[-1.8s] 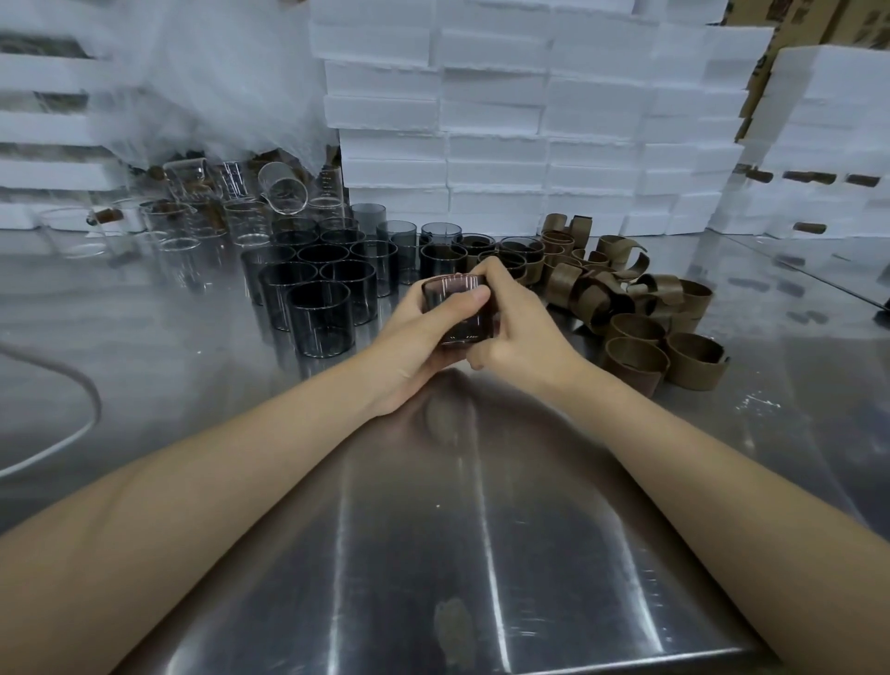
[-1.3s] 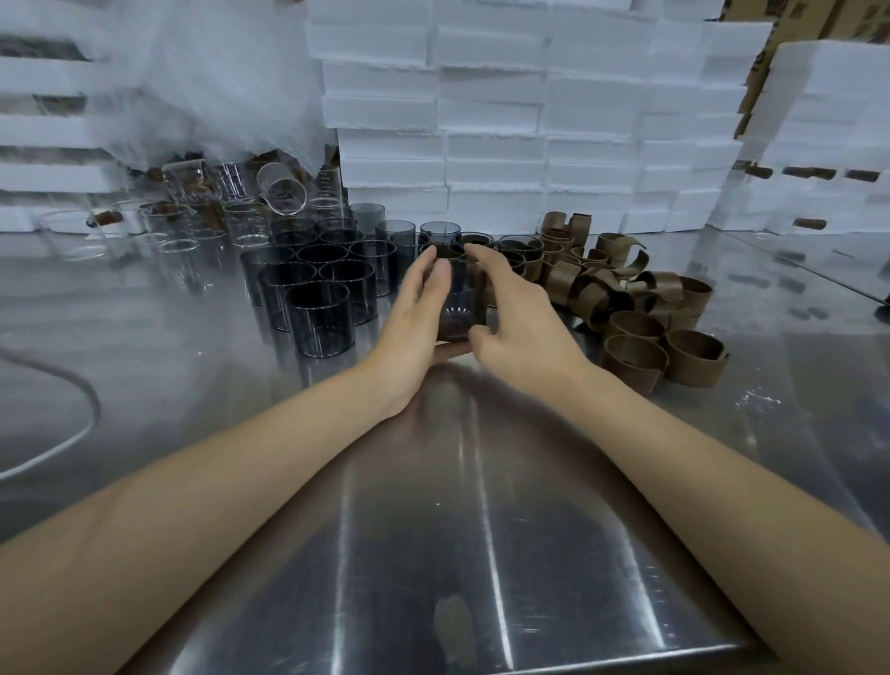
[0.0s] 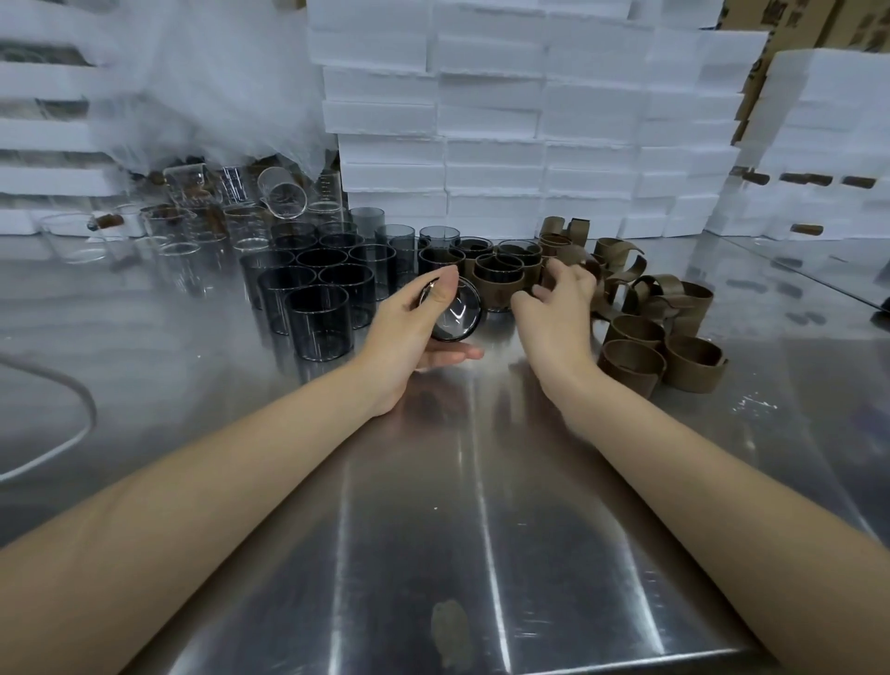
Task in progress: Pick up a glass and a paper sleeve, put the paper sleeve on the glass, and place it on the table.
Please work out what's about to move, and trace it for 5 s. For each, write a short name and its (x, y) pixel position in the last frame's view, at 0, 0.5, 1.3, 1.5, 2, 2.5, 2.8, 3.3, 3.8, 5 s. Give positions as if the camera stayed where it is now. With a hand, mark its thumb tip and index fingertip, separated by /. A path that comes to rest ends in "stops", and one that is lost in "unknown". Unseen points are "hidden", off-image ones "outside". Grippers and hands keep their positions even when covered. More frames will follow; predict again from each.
smoky dark glass: (451, 308) (454, 307) (455, 305) (457, 309) (465, 311) (466, 309) (466, 303) (471, 301) (475, 300) (463, 298)
brown paper sleeve: (574, 269) (468, 259) (452, 270) (454, 276) (468, 288) (468, 292) (467, 290) (473, 290) (478, 291) (464, 298)
left hand: (455, 266)/(460, 260) (441, 281)/(442, 259) (467, 285)/(471, 286) (468, 293)/(472, 289) (454, 331)/(480, 293) (455, 332)/(471, 282) (452, 313)/(475, 279) (453, 266)/(481, 291) (445, 266)/(468, 293) (474, 332)/(443, 270)
right hand: (522, 295)/(544, 258) (482, 278)/(483, 246) (460, 305)/(464, 266) (473, 288)/(478, 271) (492, 290)/(469, 274) (500, 289)/(467, 264) (485, 277)/(474, 276) (496, 265)/(462, 276) (509, 263)/(478, 249) (490, 279)/(458, 285)

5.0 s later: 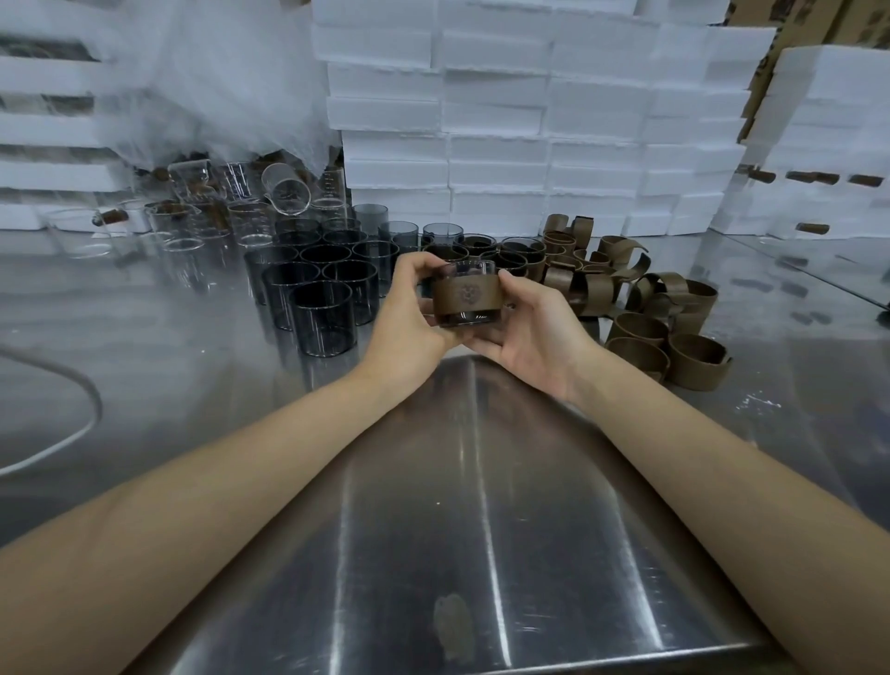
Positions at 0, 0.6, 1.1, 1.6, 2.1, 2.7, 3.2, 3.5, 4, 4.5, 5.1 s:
smoky dark glass: (467, 294) (468, 308) (523, 304) (516, 291) (522, 268) stops
brown paper sleeve: (467, 295) (468, 312) (522, 310) (513, 299) (521, 279) stops
smoky dark glass: (353, 290) (353, 290) (353, 290) (358, 284) (413, 297) (472, 312) (492, 296) (492, 298) (485, 308) (468, 328) (464, 316)
left hand: (477, 329)/(447, 266) (462, 337)/(444, 287) (432, 329)/(433, 293) (417, 318)/(412, 293) (438, 324)/(448, 296) (476, 318)/(476, 298) (471, 322)/(473, 263) (464, 313)/(480, 264) (458, 287)/(467, 277) (466, 295)/(461, 301) (492, 337)/(471, 294)
right hand: (494, 276)/(462, 282) (468, 284)/(463, 279) (508, 293)/(537, 266) (513, 299)/(502, 298) (495, 328)/(501, 286) (460, 350)/(468, 299) (475, 333)/(486, 262) (477, 339)/(484, 268) (473, 335)/(471, 271) (475, 329)/(444, 278) (474, 337)/(453, 279)

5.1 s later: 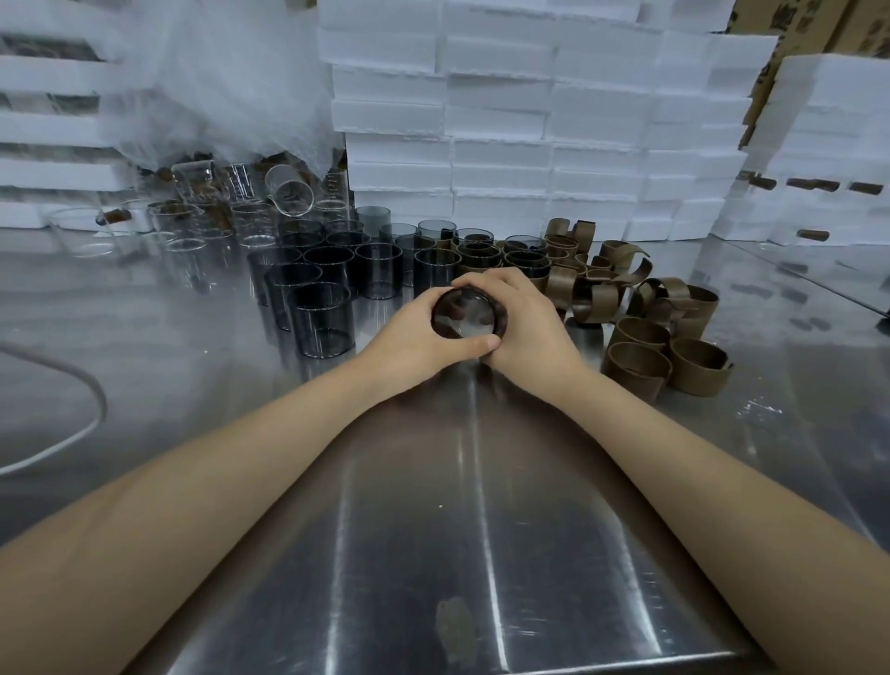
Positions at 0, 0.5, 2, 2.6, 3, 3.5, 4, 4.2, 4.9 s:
smoky dark glass: (467, 319) (490, 305) (468, 315) (458, 314) (452, 314) (451, 317) (460, 303) (462, 306) (495, 320)
left hand: (495, 340)/(474, 297) (479, 319)/(488, 299) (448, 271)/(480, 278) (473, 286)/(477, 284) (489, 304)/(477, 284) (453, 270)/(473, 291) (465, 286)/(473, 276) (451, 276)/(472, 281) (504, 321)/(505, 270)
right hand: (476, 340)/(456, 282) (480, 360)/(469, 289) (479, 288)/(441, 326) (477, 281)/(445, 324) (472, 284)/(434, 326) (467, 286)/(438, 327) (479, 270)/(431, 320) (469, 286)/(435, 322) (468, 326)/(473, 288)

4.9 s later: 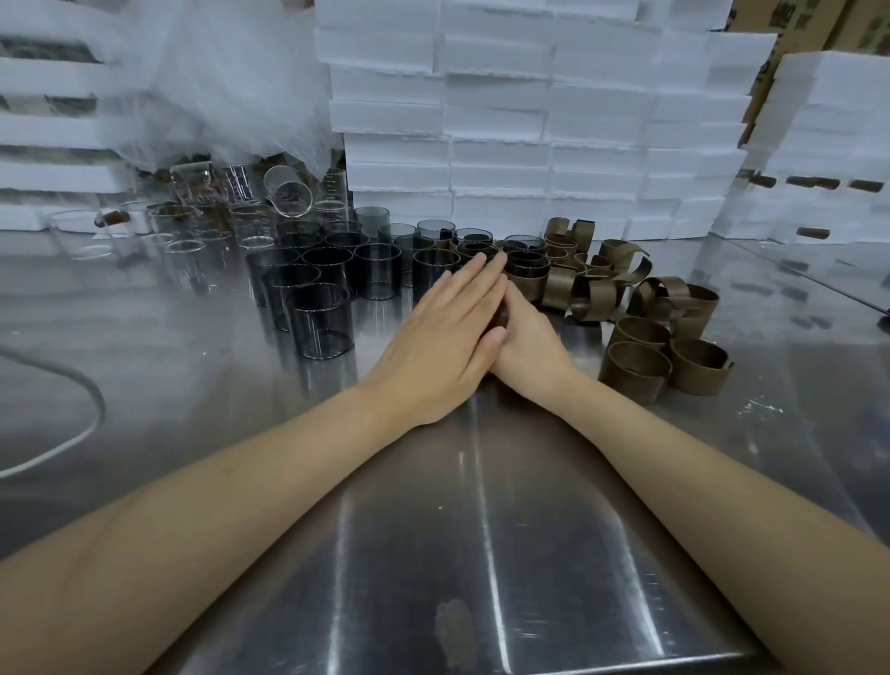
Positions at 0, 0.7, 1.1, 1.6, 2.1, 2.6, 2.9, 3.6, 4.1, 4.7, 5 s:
smoky dark glass: (494, 320) (467, 312) (429, 300) (466, 306) (472, 305) (470, 302) (453, 293) (448, 310) (470, 317) (514, 338) (467, 291)
left hand: (503, 321)/(504, 270) (495, 296)/(501, 308) (438, 259)/(471, 287) (452, 278)/(483, 303) (494, 311)/(474, 307) (485, 303)/(471, 305) (487, 294)/(455, 297) (465, 288)/(486, 298) (467, 282)/(482, 296) (517, 326)/(506, 267) (456, 264)/(439, 254)
right hand: (467, 327)/(471, 288) (472, 360)/(476, 312) (450, 365)/(437, 255) (455, 343)/(496, 255) (470, 342)/(482, 258) (463, 342)/(466, 349) (446, 342)/(484, 251) (432, 343)/(448, 278) (449, 322)/(465, 252) (553, 248)/(469, 272) (501, 273)/(455, 281)

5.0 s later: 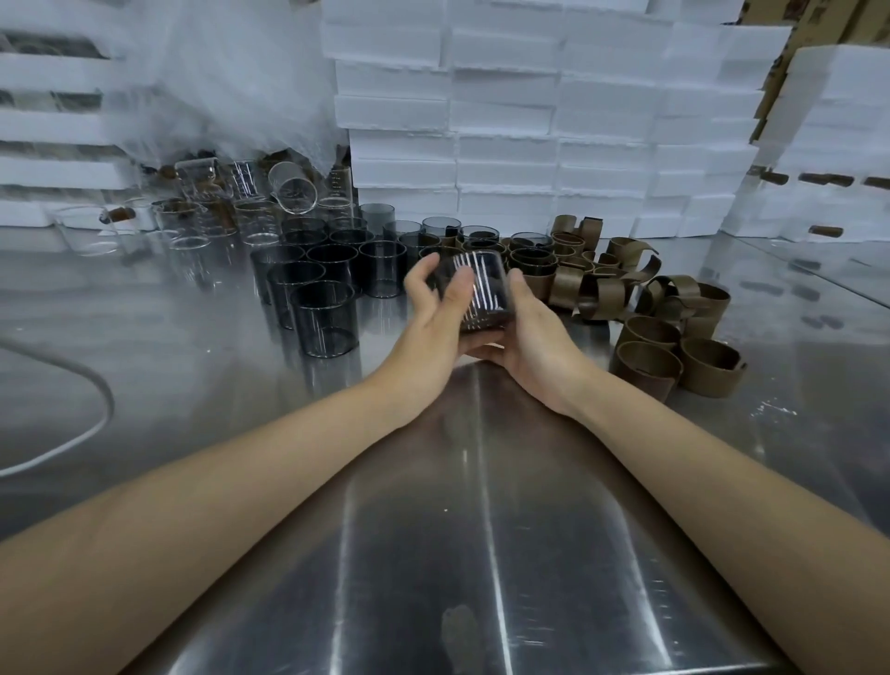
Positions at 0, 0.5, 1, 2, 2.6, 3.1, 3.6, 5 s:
smoky dark glass: (474, 290) (470, 286) (474, 314) (464, 295) (447, 304) (458, 305) (457, 303) (481, 305)
brown paper sleeve: (566, 288) (566, 288) (566, 288) (566, 288) (565, 285) (556, 286) (507, 324) (481, 297)
left hand: (463, 262)/(445, 252) (454, 267)/(454, 239) (502, 320)/(452, 245) (489, 300)/(433, 245) (461, 272)/(450, 254) (457, 291)/(457, 261) (455, 291)/(451, 266) (494, 311)/(482, 270)
right hand: (508, 271)/(461, 279) (451, 322)/(486, 278) (452, 356)/(482, 320) (511, 340)/(474, 326) (539, 306)/(543, 274) (538, 308)/(529, 285) (531, 305)/(502, 302) (509, 293)/(530, 329)

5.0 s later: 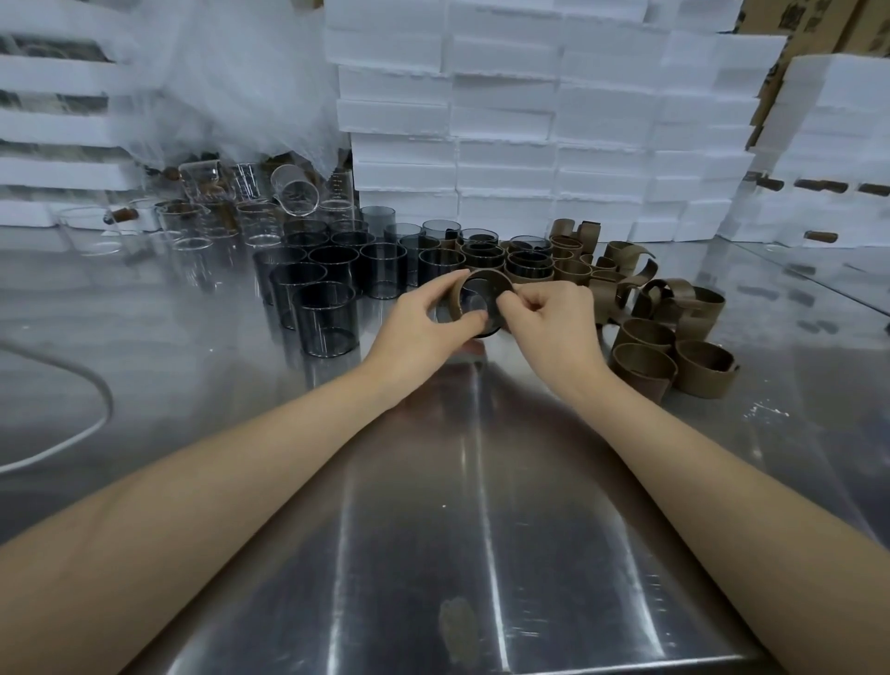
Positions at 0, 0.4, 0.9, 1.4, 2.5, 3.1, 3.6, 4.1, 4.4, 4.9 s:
smoky dark glass: (480, 306) (482, 308) (476, 309) (482, 286) (469, 293) (472, 303) (471, 301) (479, 311) (480, 316) (472, 318)
brown paper sleeve: (480, 298) (485, 301) (472, 300) (482, 276) (468, 286) (472, 304) (471, 304) (479, 314) (480, 317) (472, 320)
left hand: (493, 312)/(481, 273) (468, 325)/(481, 275) (467, 319)/(475, 279) (458, 279)/(475, 276) (478, 335)/(448, 268) (471, 340)/(445, 289) (470, 339)/(444, 290) (448, 342)/(467, 264) (451, 342)/(474, 286) (453, 350)/(470, 281)
right hand: (507, 294)/(527, 330) (510, 297)/(529, 314) (490, 295)/(495, 287) (506, 271)/(487, 286) (502, 315)/(488, 266) (478, 340)/(508, 290) (482, 338)/(503, 284) (489, 349)/(489, 288) (491, 352)/(493, 304) (495, 346)/(483, 299)

